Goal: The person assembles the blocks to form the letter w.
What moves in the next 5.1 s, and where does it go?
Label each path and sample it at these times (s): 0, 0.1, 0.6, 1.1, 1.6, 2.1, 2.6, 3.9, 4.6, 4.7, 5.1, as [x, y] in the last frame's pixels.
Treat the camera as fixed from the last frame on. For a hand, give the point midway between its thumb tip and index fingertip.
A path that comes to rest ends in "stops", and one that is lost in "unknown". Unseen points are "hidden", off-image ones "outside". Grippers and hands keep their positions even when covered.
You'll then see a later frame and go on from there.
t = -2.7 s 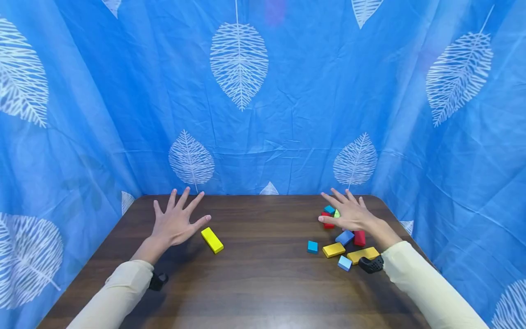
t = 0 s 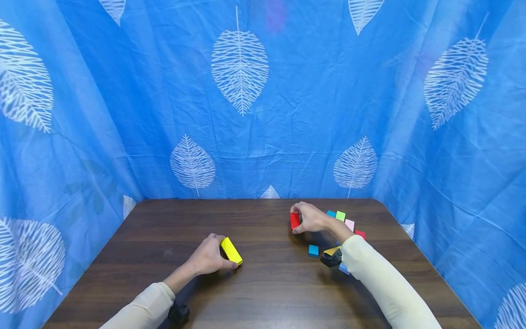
long bright yellow block: [232, 251] [235, 255] [239, 261] stops
red block: [295, 221] [290, 222] [255, 227] [241, 238] [238, 238] [233, 240] stops
left hand: [232, 255] [234, 258] [241, 265] [241, 263] [242, 266] [242, 264] [241, 262] [239, 254] stops
right hand: [294, 225] [288, 226] [254, 231] [241, 235] [242, 236] [236, 238] [235, 238] [281, 228] [307, 243] [309, 247] [314, 253]

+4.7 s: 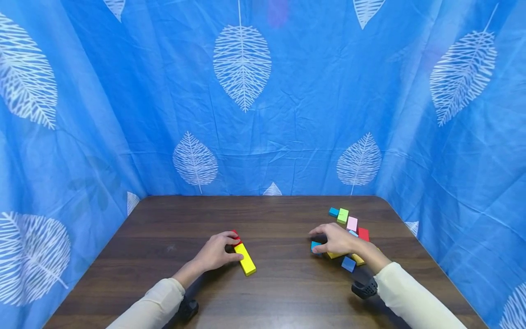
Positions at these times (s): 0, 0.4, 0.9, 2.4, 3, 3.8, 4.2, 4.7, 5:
teal square block: [316, 246] [316, 247] [316, 248] [277, 262] [264, 272] [261, 275] stops
right hand: [312, 244] [316, 251] [316, 251] [278, 266] [264, 278] [263, 280] [263, 279] [261, 278] [269, 269]

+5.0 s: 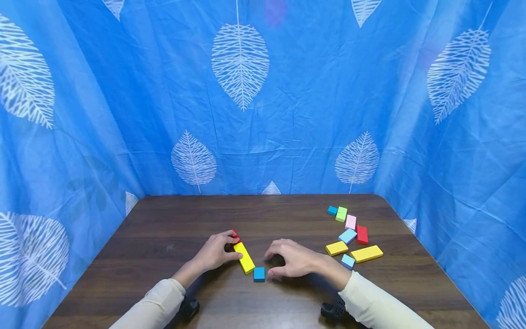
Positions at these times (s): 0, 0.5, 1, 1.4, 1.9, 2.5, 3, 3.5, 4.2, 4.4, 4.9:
medium golden yellow block: [336, 249] [336, 249] [336, 249] [335, 249] [327, 249] [305, 248] [282, 253] [271, 258] stops
right hand: [267, 268] [297, 254] [322, 249] [332, 254] [324, 255] [302, 255] [279, 261] [268, 265] [275, 255] stops

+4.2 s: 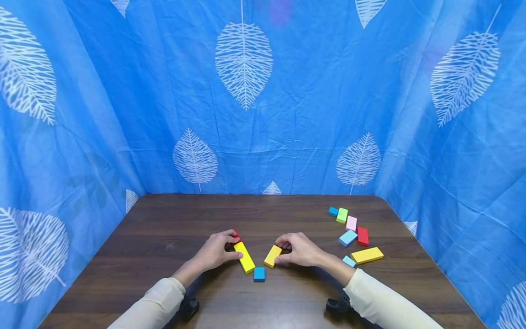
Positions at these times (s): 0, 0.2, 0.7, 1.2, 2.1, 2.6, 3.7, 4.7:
right hand: [276, 255] [275, 256] [274, 258] [273, 258] [273, 258] [281, 250] [319, 237] [349, 240]

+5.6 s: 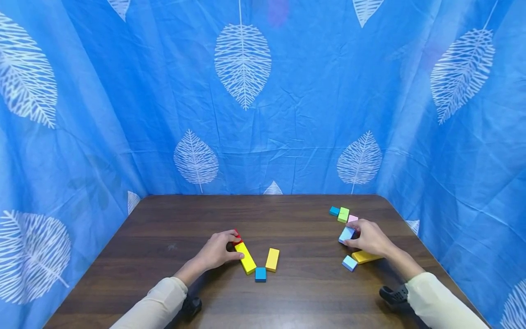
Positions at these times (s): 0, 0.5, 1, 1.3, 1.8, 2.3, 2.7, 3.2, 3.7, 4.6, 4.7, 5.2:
light blue rectangular block: [347, 235] [332, 232] [319, 233] [309, 235] [291, 236] [280, 238] stops
left hand: [243, 250] [243, 250] [243, 250] [243, 250] [243, 251] [243, 250] [243, 251] [243, 251] [243, 250] [248, 247] [253, 245] [275, 247]
right hand: [347, 235] [333, 231] [320, 233] [310, 234] [292, 237] [280, 238] [281, 237] [279, 239] [278, 239] [285, 234] [288, 231] [311, 222]

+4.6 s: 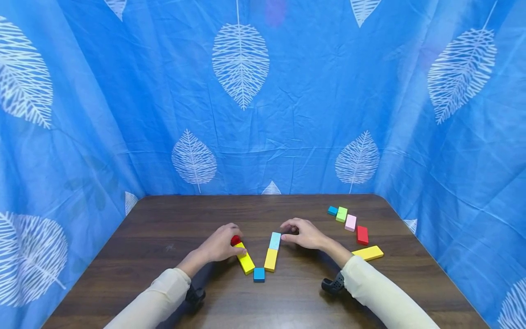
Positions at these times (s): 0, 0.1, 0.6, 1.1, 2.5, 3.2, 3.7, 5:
small light blue block: hidden hidden hidden hidden [348, 262] [332, 253] [322, 248] [287, 230]
left hand: [246, 247] [251, 245] [274, 247] [278, 252] stops
right hand: [283, 234] [287, 231] [309, 221] [326, 224] [349, 264] [336, 257] [325, 252] [288, 234]

